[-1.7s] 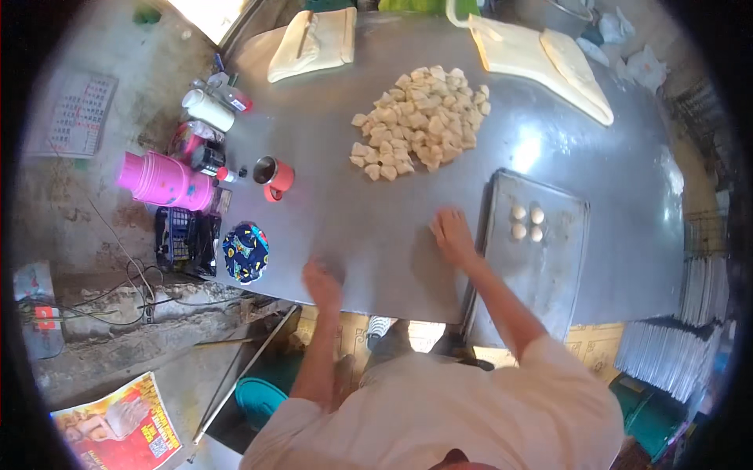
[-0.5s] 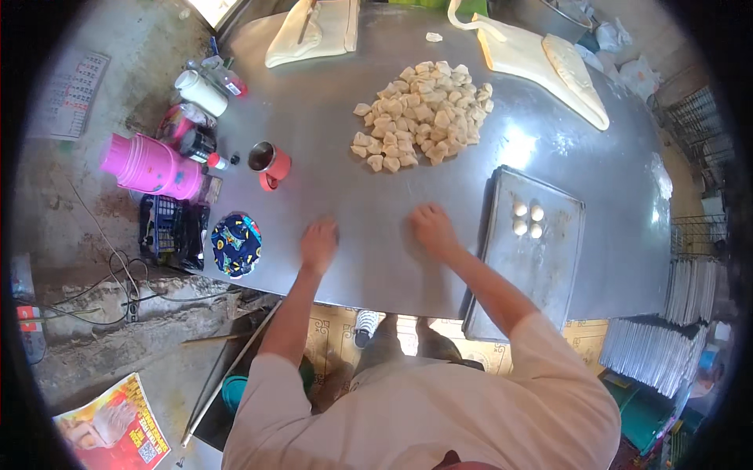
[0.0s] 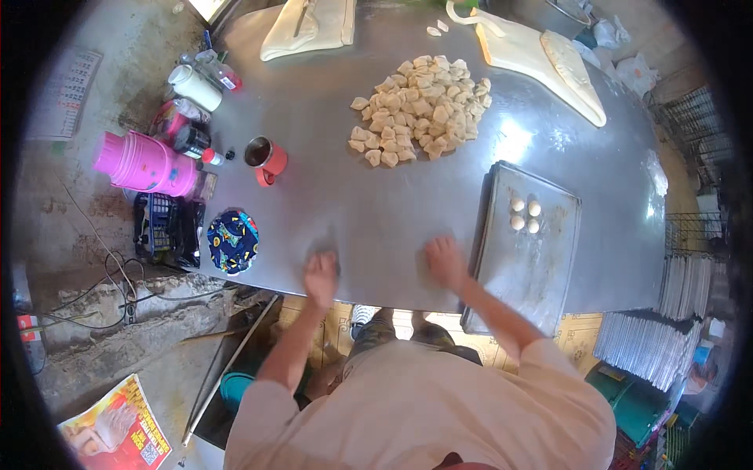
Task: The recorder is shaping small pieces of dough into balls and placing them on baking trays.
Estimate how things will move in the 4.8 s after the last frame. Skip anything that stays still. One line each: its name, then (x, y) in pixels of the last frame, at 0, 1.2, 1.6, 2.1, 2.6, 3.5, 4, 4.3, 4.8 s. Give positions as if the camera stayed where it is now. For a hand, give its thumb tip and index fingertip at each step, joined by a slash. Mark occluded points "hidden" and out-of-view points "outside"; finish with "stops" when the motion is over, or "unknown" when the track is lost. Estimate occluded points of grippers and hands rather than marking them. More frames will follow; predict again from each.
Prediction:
left hand: (348, 242)/(349, 234) (532, 224)/(529, 210) (528, 212)/(525, 201) (528, 235)/(525, 222) (509, 232)/(508, 221) (373, 267)/(366, 259) (338, 235)/(335, 231) (355, 233)/(355, 225) (351, 234)/(351, 225)
right hand: (417, 242)/(415, 234) (538, 231)/(542, 221) (538, 212)/(540, 202) (542, 233)/(542, 228) (536, 254)/(540, 244) (401, 187)/(405, 181) (426, 228)/(429, 225) (409, 230)/(409, 225) (412, 233)/(411, 228)

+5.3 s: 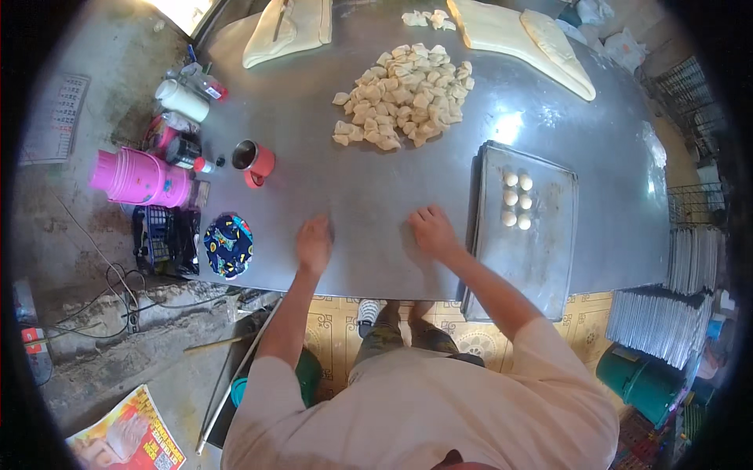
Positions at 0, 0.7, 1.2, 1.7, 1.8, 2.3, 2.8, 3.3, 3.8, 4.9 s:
round dough ball: hidden (336, 241) hidden hidden hidden hidden (349, 238) hidden hidden (472, 231)
round dough ball: hidden (414, 242) hidden hidden hidden hidden hidden hidden hidden (515, 249)
left hand: (335, 223)/(333, 218) (339, 236)/(334, 232) (329, 230)/(325, 229) (352, 234)/(349, 229) (351, 211)/(348, 209) (365, 219)/(356, 212) (349, 244)/(343, 233) (330, 229)/(326, 224) (336, 235)/(332, 227) (473, 240)/(471, 225)
right hand: (409, 229)/(408, 223) (410, 248)/(416, 243) (453, 286)/(462, 284) (506, 276)/(514, 277) (501, 276)/(509, 276) (502, 281)/(511, 280) (496, 283)/(504, 284) (508, 285)/(516, 285) (509, 283)/(516, 281) (514, 260)/(521, 245)

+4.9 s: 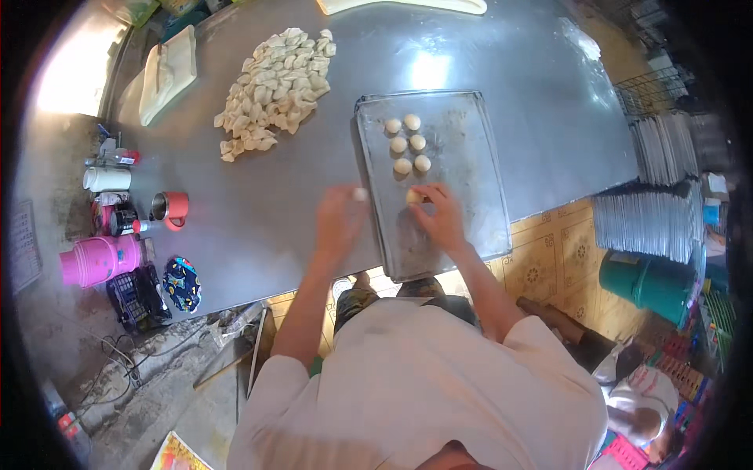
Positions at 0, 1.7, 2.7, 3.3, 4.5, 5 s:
round dough ball: (360, 194) (408, 196) stops
round dough ball: (414, 196) (429, 189) stops
round dough ball: hidden hidden hidden hidden (256, 257) (269, 245)
round dough ball: hidden (337, 175) hidden hidden hidden (340, 249)
left hand: (361, 203)/(353, 190) (297, 207)/(298, 196) (246, 239)/(241, 234) (263, 248)/(260, 243) (243, 249)/(233, 242) (264, 244)/(264, 232)
right hand: (414, 208)/(416, 190) (336, 166)/(340, 170) (307, 209)/(306, 204) (297, 233)/(295, 228) (317, 242)/(320, 236) (335, 252)/(334, 246)

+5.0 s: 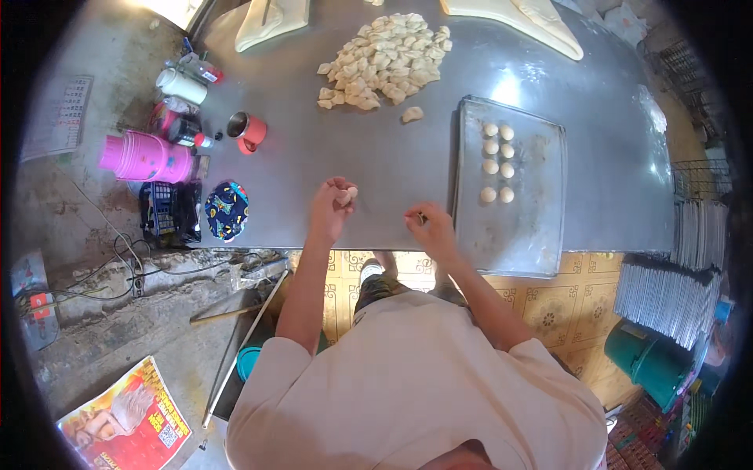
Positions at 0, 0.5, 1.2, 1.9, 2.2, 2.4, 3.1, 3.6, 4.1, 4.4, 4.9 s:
round dough ball: (488, 195) (488, 195) (488, 195) (488, 195) (488, 195) (488, 195) (488, 195) (488, 195) (488, 195) (488, 195) (316, 202)
round dough ball: (347, 195) (439, 195) hidden hidden hidden hidden (389, 193) stops
round dough ball: (420, 219) (438, 200) (489, 224) (529, 203) (546, 213) (545, 210) (493, 210) (437, 202) (372, 195) (333, 191) (333, 191)
left hand: (343, 191)/(346, 181) (429, 173)/(439, 174) (377, 185)/(372, 188) (382, 181)/(381, 176) (397, 197)/(396, 193) (388, 183)/(386, 180) (478, 197)/(472, 183) (341, 176)/(334, 171) (353, 168)/(341, 166) (437, 191)/(434, 179) (339, 205)/(332, 196)
right hand: (414, 220)/(414, 214) (451, 198)/(453, 186) (488, 210)/(486, 208) (547, 202)/(543, 193) (559, 210)/(557, 198) (561, 214)/(560, 201) (513, 216)/(525, 191) (497, 210)/(505, 197) (531, 210)/(535, 202) (557, 213)/(560, 209) (535, 217)/(537, 211)

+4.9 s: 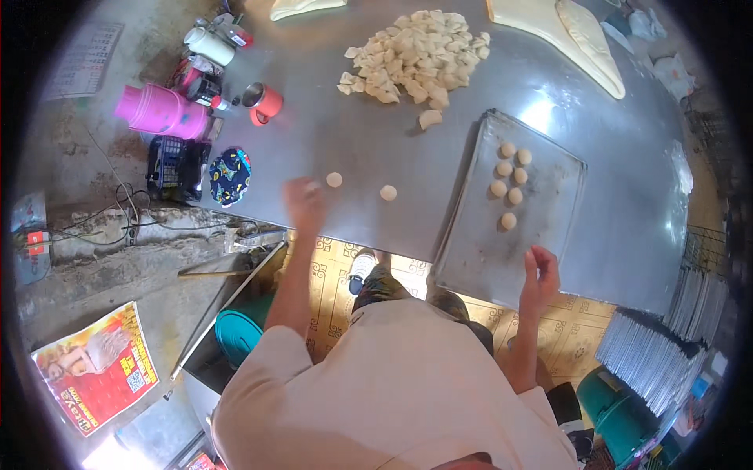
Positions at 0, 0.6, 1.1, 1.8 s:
left hand: (335, 195)/(329, 186) (307, 176)/(305, 171) (316, 183)/(311, 175) (298, 193)/(292, 188)
right hand: (531, 253)/(535, 248) (495, 217)/(501, 210) (506, 227)/(510, 220) (505, 226)/(509, 221)

